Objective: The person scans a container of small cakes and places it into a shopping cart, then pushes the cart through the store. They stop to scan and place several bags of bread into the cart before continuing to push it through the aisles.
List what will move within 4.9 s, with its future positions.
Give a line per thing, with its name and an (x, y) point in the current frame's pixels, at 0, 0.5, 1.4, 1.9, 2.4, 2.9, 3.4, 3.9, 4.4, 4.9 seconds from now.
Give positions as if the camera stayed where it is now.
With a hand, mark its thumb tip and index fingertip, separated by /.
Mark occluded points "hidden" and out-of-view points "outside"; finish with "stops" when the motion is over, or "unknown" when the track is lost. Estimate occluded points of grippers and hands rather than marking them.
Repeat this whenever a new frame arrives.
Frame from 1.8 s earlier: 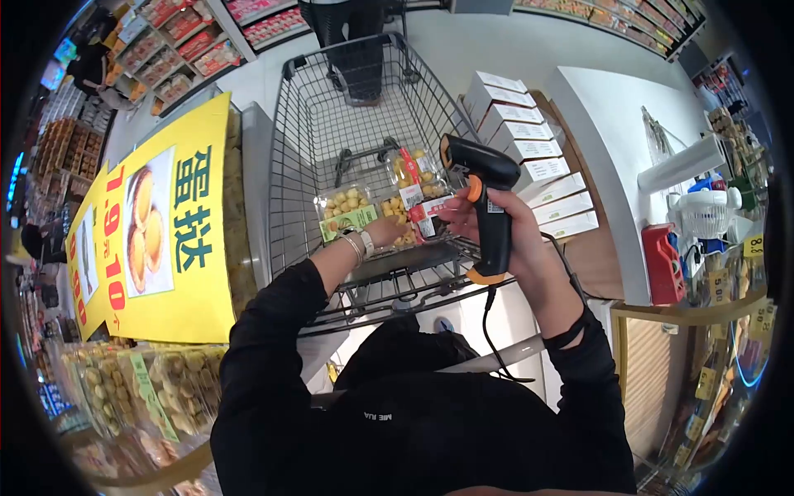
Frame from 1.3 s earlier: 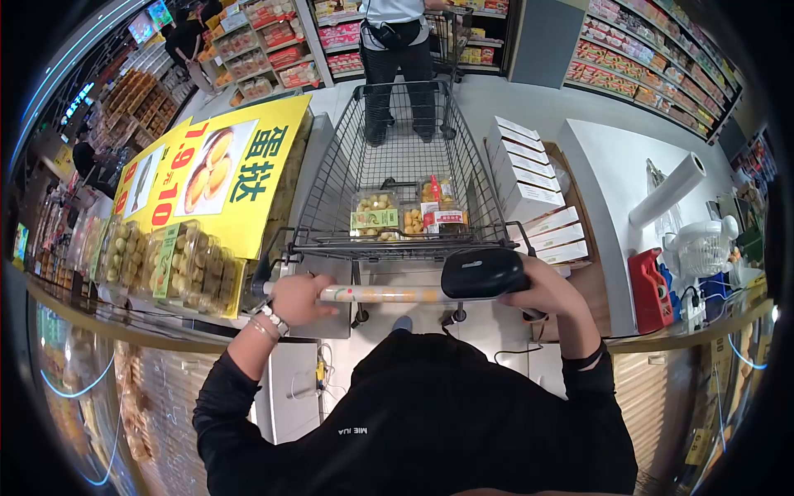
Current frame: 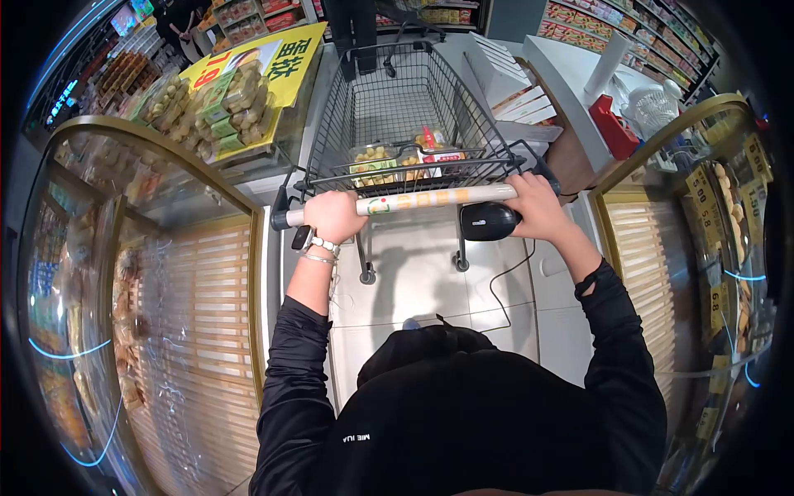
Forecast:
wire shopping cart: (403, 143) (431, 252) (446, 474) outside outside outside outside outside outside hidden
black and orange barcode scanner: (489, 221) (522, 355) outside outside outside outside hidden hidden hidden hidden
left hand: (361, 211)/(351, 209) (388, 355)/(377, 349) outside outside outside outside outside unknown
right hand: (509, 226)/(510, 207) (540, 359)/(545, 343) outside outside outside outside unknown

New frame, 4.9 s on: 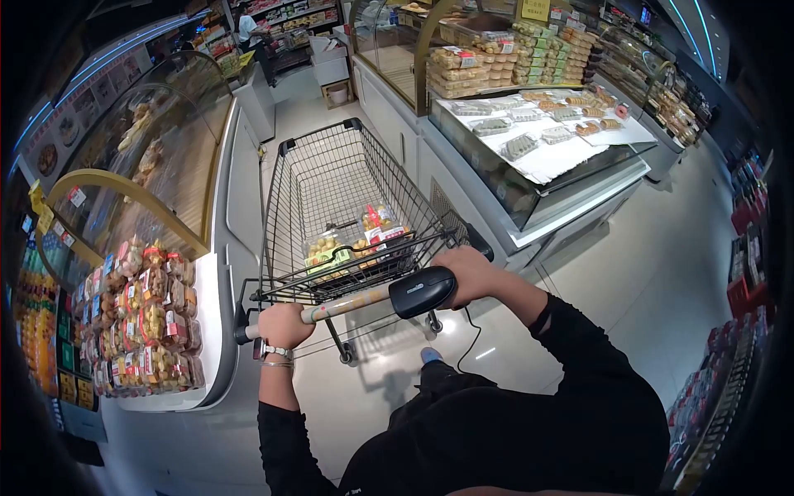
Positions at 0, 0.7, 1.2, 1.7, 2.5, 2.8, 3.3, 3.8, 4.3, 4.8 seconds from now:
wire shopping cart: (345, 223) (426, 253) (498, 295) (555, 384) (577, 482) outside outside hidden hidden hidden
black and orange barcode scanner: (423, 291) (503, 341) (576, 337) (631, 348) (643, 387) (597, 433) outside outside outside outside
left hand: (310, 320)/(300, 319) (377, 382)/(366, 381) (482, 411)/(472, 421) (573, 441)/(566, 449) (615, 470)/(611, 479) outside outside outside outside unknown
right hand: (440, 305)/(440, 277) (526, 340)/(513, 313) (588, 331)/(578, 312) (634, 342)/(629, 337) (645, 380)/(639, 383) (600, 423)/(589, 431) outside outside outside outside

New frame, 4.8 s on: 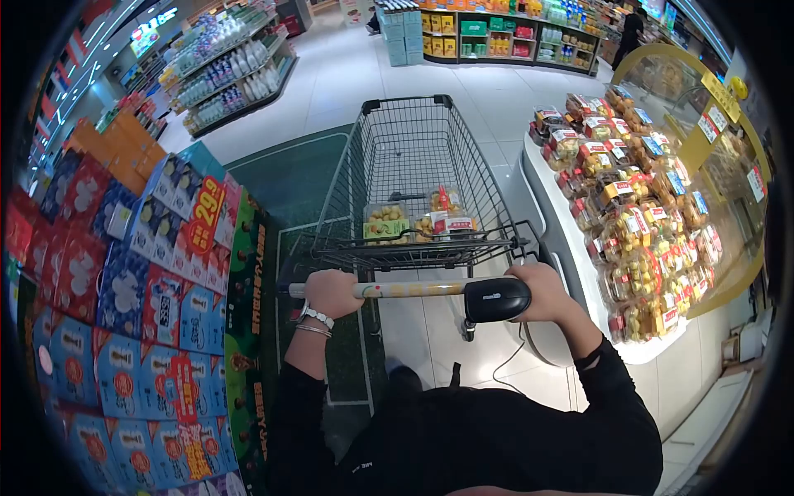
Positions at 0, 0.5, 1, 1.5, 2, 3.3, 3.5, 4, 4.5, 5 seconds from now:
wire shopping cart: (412, 198) (410, 104) (435, 64) (467, 45) (503, 40) (584, 61) (592, 66) (611, 71) (623, 76) (633, 81)
black and orange barcode scanner: (496, 299) (444, 145) (435, 85) (456, 53) (500, 41) (589, 63) (598, 67) (614, 70) (626, 74) (637, 79)
left hand: (361, 298)/(350, 292) (358, 140)/(352, 137) (379, 81)/(375, 79) (416, 50)/(413, 48) (466, 35)/(464, 34) (564, 50)/(563, 50) (574, 54)/(573, 54) (594, 59)/(593, 59) (608, 63)/(607, 62) (621, 69)/(620, 68)
right hand: (509, 315)/(509, 283) (450, 155)/(454, 137) (438, 89)/(447, 83) (459, 57)/(467, 53) (497, 43)/(505, 42) (586, 64)/(592, 64) (595, 67)/(601, 68) (611, 71)/(616, 73) (624, 75)/(629, 77) (635, 79)/(639, 81)

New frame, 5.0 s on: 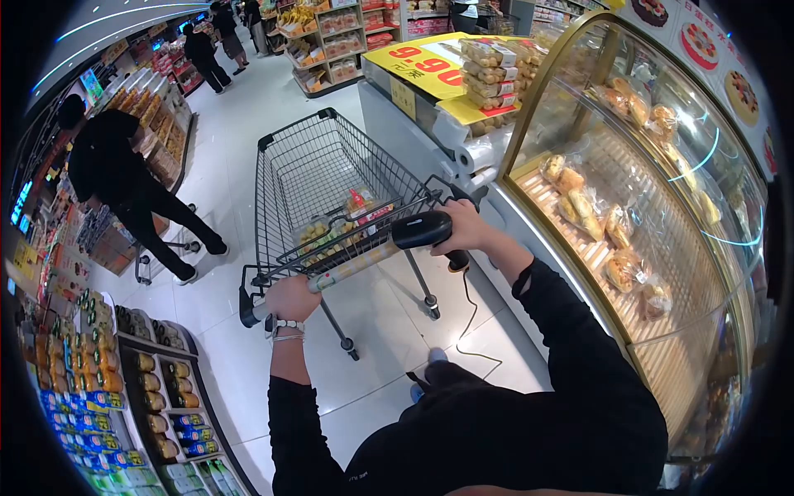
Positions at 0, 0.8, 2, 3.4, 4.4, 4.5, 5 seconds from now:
wire shopping cart: (333, 205) (304, 132) (309, 92) stops
black and orange barcode scanner: (423, 231) (333, 137) (420, 62) (494, 60) (423, 44) (414, 44) (379, 28)
clear cake box with red and white cranberry label: (489, 55) (489, 55) (489, 55) (490, 58) (392, 44) (382, 47) (354, 48)
left hand: (315, 288)/(305, 287) (265, 184)/(260, 182) (287, 62)/(298, 63) (460, 36)/(464, 39) (393, 55)/(393, 44) (385, 56)/(385, 45) (305, 36)/(313, 34)
right hand: (436, 255)/(432, 223) (346, 149)/(348, 130) (411, 65)/(413, 62) (482, 59)/(493, 58) (407, 51)/(416, 43) (396, 52)/(406, 42) (363, 36)/(369, 22)

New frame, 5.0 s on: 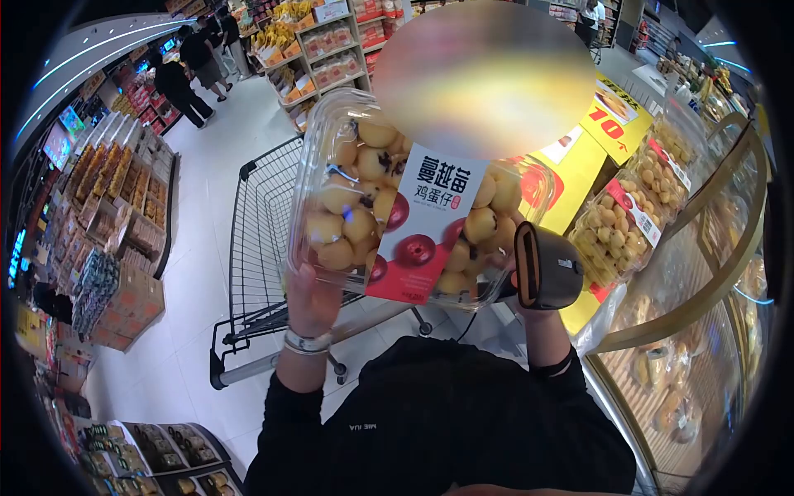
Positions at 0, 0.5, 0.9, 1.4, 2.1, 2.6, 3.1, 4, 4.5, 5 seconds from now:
wire shopping cart: (273, 248) (273, 248) (273, 248) (273, 248) (241, 264) (280, 310) (228, 409) outside hidden hidden
black and orange barcode scanner: (546, 268) (335, 148) (318, 199) (327, 203) (383, 312) (388, 358) (366, 431) outside outside hidden
clear cake box with red and white cranberry label: (416, 211) (275, 182) (287, 219) (318, 285) (311, 280) stops
left hand: (300, 270)/(315, 205) (189, 239)/(203, 203) (242, 224)/(259, 227) (286, 288)/(279, 292) (275, 378)/(266, 360) (268, 375)/(261, 367) (255, 424)/(248, 419) outside outside outside
right hand: (493, 279)/(500, 209) (331, 192)/(315, 140) (313, 197)/(313, 203) (321, 201)/(320, 209) (404, 334)/(383, 286) (419, 359)/(405, 346) (392, 435)/(381, 423) outside outside unknown

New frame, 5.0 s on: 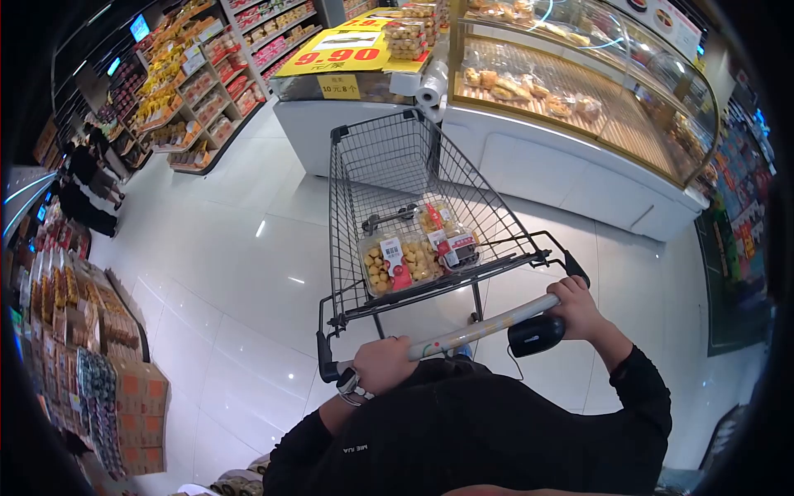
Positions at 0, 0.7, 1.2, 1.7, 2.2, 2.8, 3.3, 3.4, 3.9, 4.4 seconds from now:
wire shopping cart: (416, 229) (503, 267) (613, 258) (667, 253) (695, 230) (720, 231) (736, 237) (738, 237) (744, 230) (750, 233)
black and orange barcode scanner: (536, 335) (518, 443) (557, 395) (602, 308) (655, 260) (698, 260) (723, 263) (726, 263) (738, 260) (747, 265)
left hand: (417, 357)/(403, 353) (417, 378)/(409, 364) (509, 282)/(507, 268) (587, 216)/(585, 206) (647, 198)/(645, 194) (690, 208)/(688, 206) (714, 220)/(712, 216) (716, 221)/(714, 217) (730, 223)/(728, 220) (739, 231)/(737, 227)
right hand: (551, 326)/(551, 318) (522, 455)/(535, 444) (555, 412)/(566, 409) (602, 329)/(611, 329) (656, 274)/(663, 275) (699, 268)/(704, 270) (724, 271)/(727, 271) (727, 270)/(730, 271) (738, 264)/(743, 264) (748, 269)/(750, 269)

